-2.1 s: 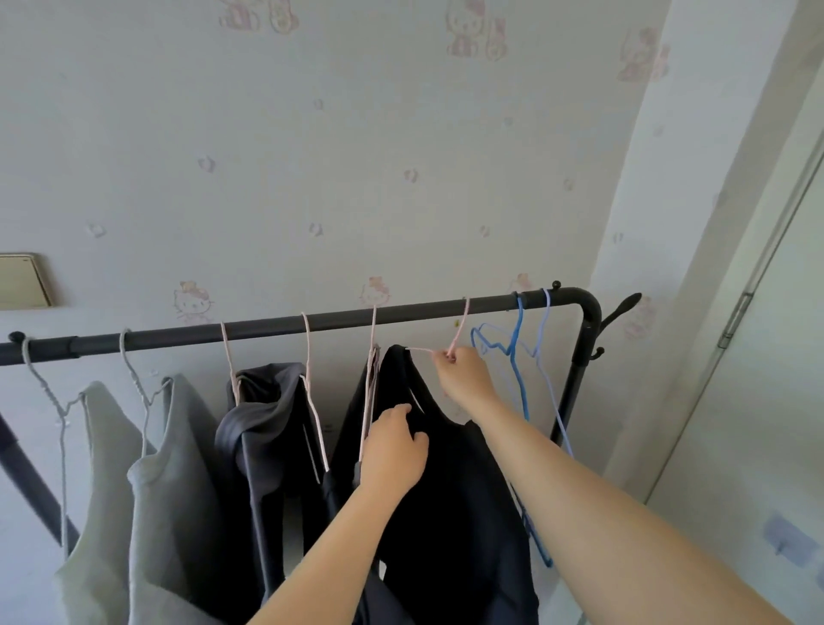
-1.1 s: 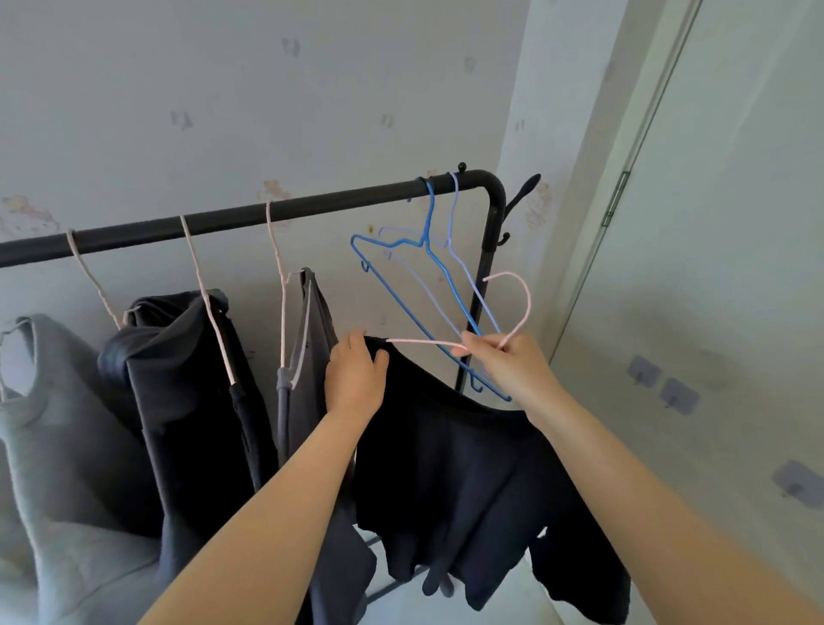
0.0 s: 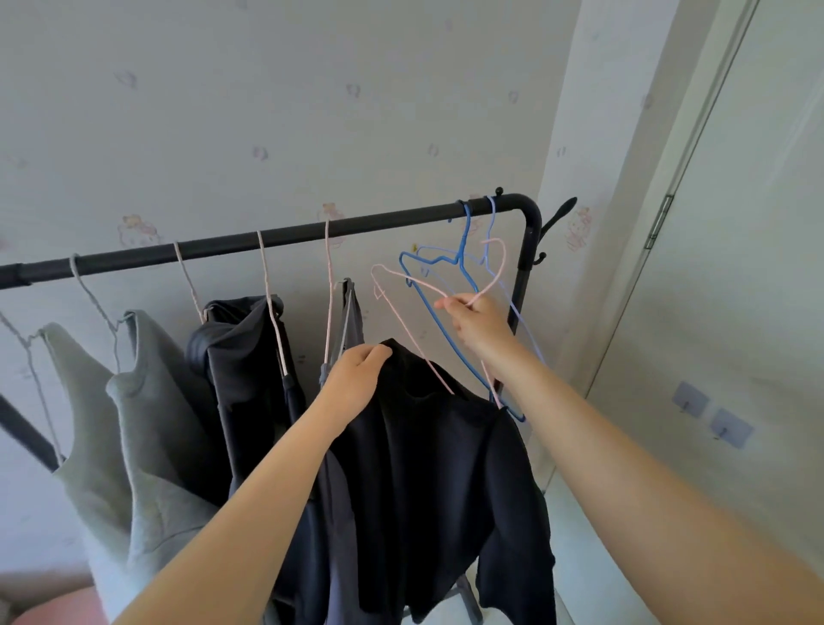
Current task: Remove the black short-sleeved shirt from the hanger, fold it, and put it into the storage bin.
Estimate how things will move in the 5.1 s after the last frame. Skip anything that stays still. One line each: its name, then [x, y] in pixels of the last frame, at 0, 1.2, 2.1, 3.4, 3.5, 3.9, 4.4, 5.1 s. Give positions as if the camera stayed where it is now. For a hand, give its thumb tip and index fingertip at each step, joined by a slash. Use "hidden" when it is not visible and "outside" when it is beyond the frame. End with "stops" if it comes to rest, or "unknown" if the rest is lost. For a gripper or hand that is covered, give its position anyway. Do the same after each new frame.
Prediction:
black short-sleeved shirt: [438, 490] [384, 507] outside hidden hidden hidden hidden hidden
pink wire hanger: [451, 329] [435, 306] [435, 306] hidden hidden hidden hidden hidden
left hand: [387, 345]/[392, 364] [424, 388]/[425, 399] outside unknown
right hand: [448, 299]/[433, 308] [460, 436]/[438, 433] outside unknown

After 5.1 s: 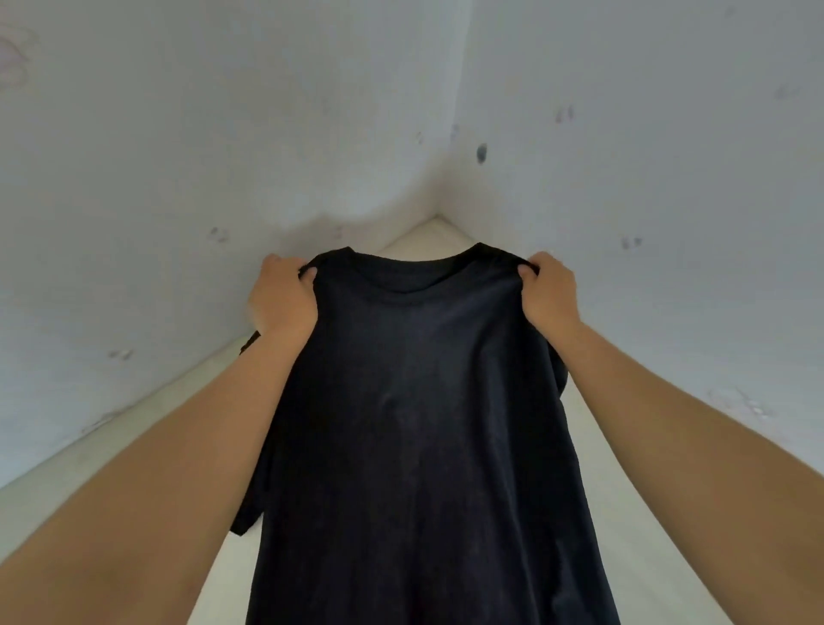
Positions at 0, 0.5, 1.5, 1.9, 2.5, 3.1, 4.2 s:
black short-sleeved shirt: [418, 451] [424, 479] [435, 565] [442, 596] [436, 604] outside [428, 565]
left hand: [304, 262]/[304, 268] [375, 497]/[374, 450] outside outside outside outside [215, 528]/[167, 536]
right hand: [525, 266]/[522, 273] [487, 448]/[483, 411] outside outside outside outside [392, 516]/[374, 477]

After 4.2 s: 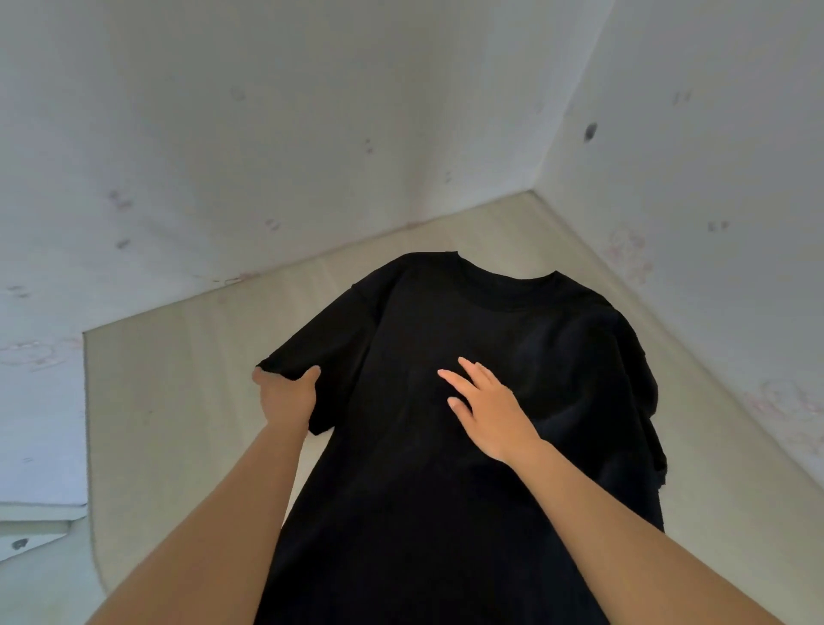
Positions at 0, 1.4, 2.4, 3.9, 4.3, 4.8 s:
black short-sleeved shirt: [470, 445] [477, 392] [490, 412] [483, 482] [470, 523] [486, 533]
left hand: [311, 370]/[273, 368] [387, 331]/[391, 334] [440, 277]/[442, 269] [342, 535]/[322, 531] [279, 564]/[271, 545] [316, 558]/[330, 556]
right hand: [451, 395]/[441, 365] [459, 250]/[442, 246] [489, 364]/[487, 372] [437, 509]/[441, 485] [429, 606]/[435, 575] [439, 610]/[426, 603]

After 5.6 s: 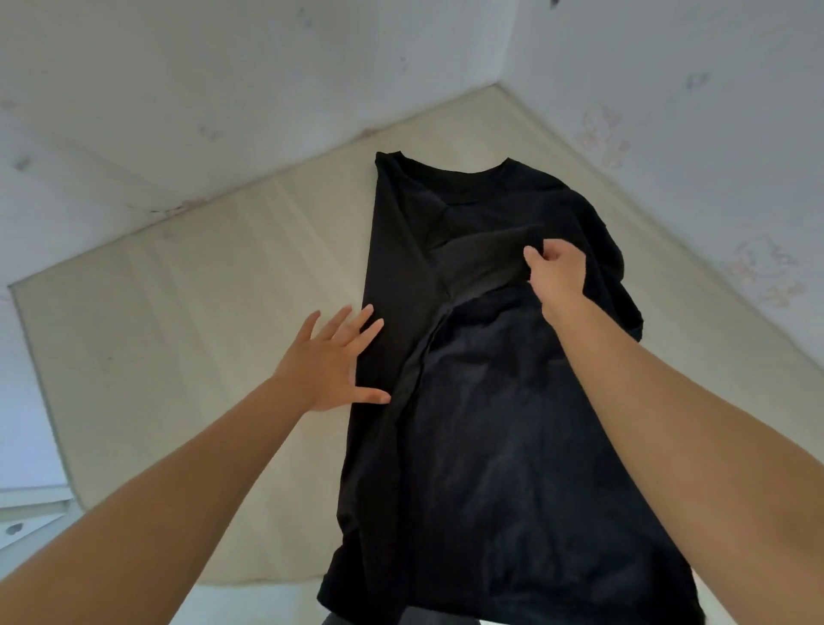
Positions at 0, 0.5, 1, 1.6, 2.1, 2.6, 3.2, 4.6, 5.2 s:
black short-sleeved shirt: [502, 374] [500, 379] [497, 413] [503, 429] [484, 363] [497, 337] [518, 324] [542, 307] [462, 308]
left hand: [389, 393]/[379, 315] [371, 498]/[373, 410] [348, 609]/[356, 573] [370, 531]/[379, 483] [413, 422]/[407, 369] [553, 297]/[547, 253] [600, 278]/[605, 251] [626, 190]/[645, 192] [491, 186]/[442, 194]
right hand: [529, 245]/[528, 246] [435, 462]/[423, 456] [404, 605]/[418, 571] [503, 593]/[483, 570] [503, 452]/[493, 410] [617, 298]/[637, 305] [724, 263]/[717, 296] [656, 270]/[672, 254] [521, 290]/[508, 278]

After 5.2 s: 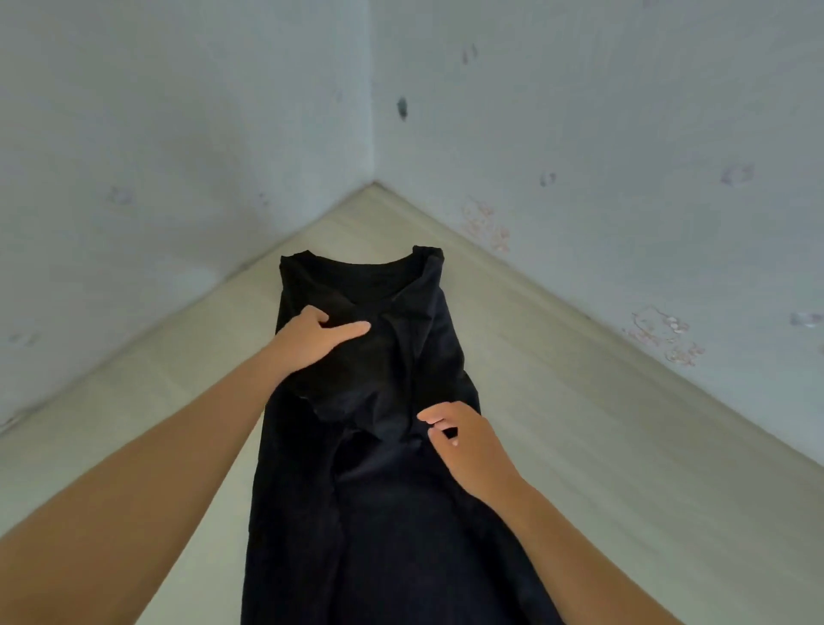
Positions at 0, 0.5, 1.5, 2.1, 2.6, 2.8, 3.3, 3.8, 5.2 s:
black short-sleeved shirt: [373, 464] [371, 438] [372, 431] [389, 493] [366, 559] [360, 560] [358, 572] outside [366, 532]
left hand: [374, 323]/[332, 324] [338, 368]/[310, 348] [318, 392]/[314, 356] outside/[337, 611] outside outside outside outside outside
right hand: [433, 426]/[416, 417] [450, 283]/[409, 257] [454, 389]/[448, 351] outside/[500, 599] outside outside outside outside outside/[494, 579]

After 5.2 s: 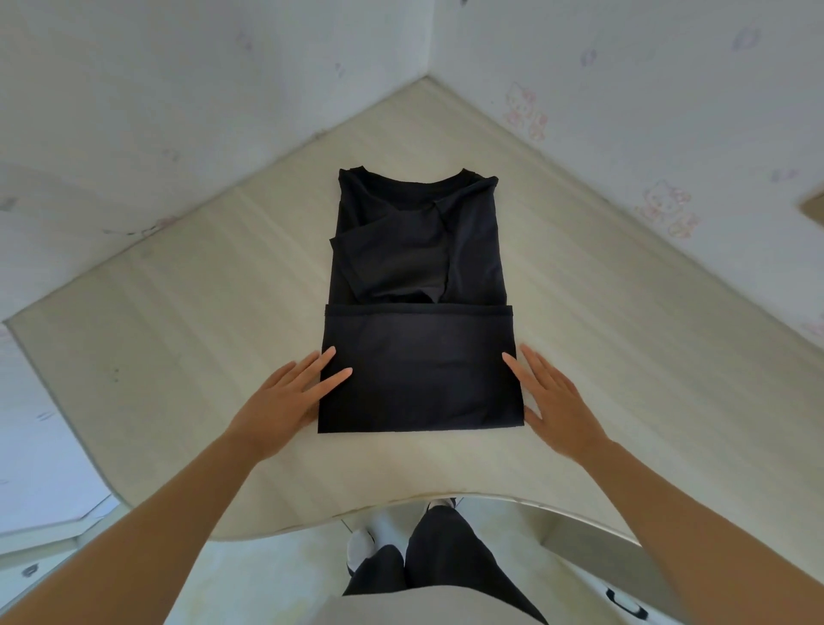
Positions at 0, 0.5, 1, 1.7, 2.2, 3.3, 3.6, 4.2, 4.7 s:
black short-sleeved shirt: [418, 316] [416, 306] [416, 357] [403, 342] [428, 370] outside outside outside outside
left hand: [314, 409]/[345, 365] [348, 388]/[350, 374] [320, 286]/[328, 316] [310, 318]/[288, 325] [365, 337]/[343, 352] outside outside outside outside
right hand: [525, 402]/[509, 353] [496, 385]/[493, 382] [493, 272]/[485, 290] [472, 299]/[493, 289] [494, 339]/[495, 339] outside outside outside outside

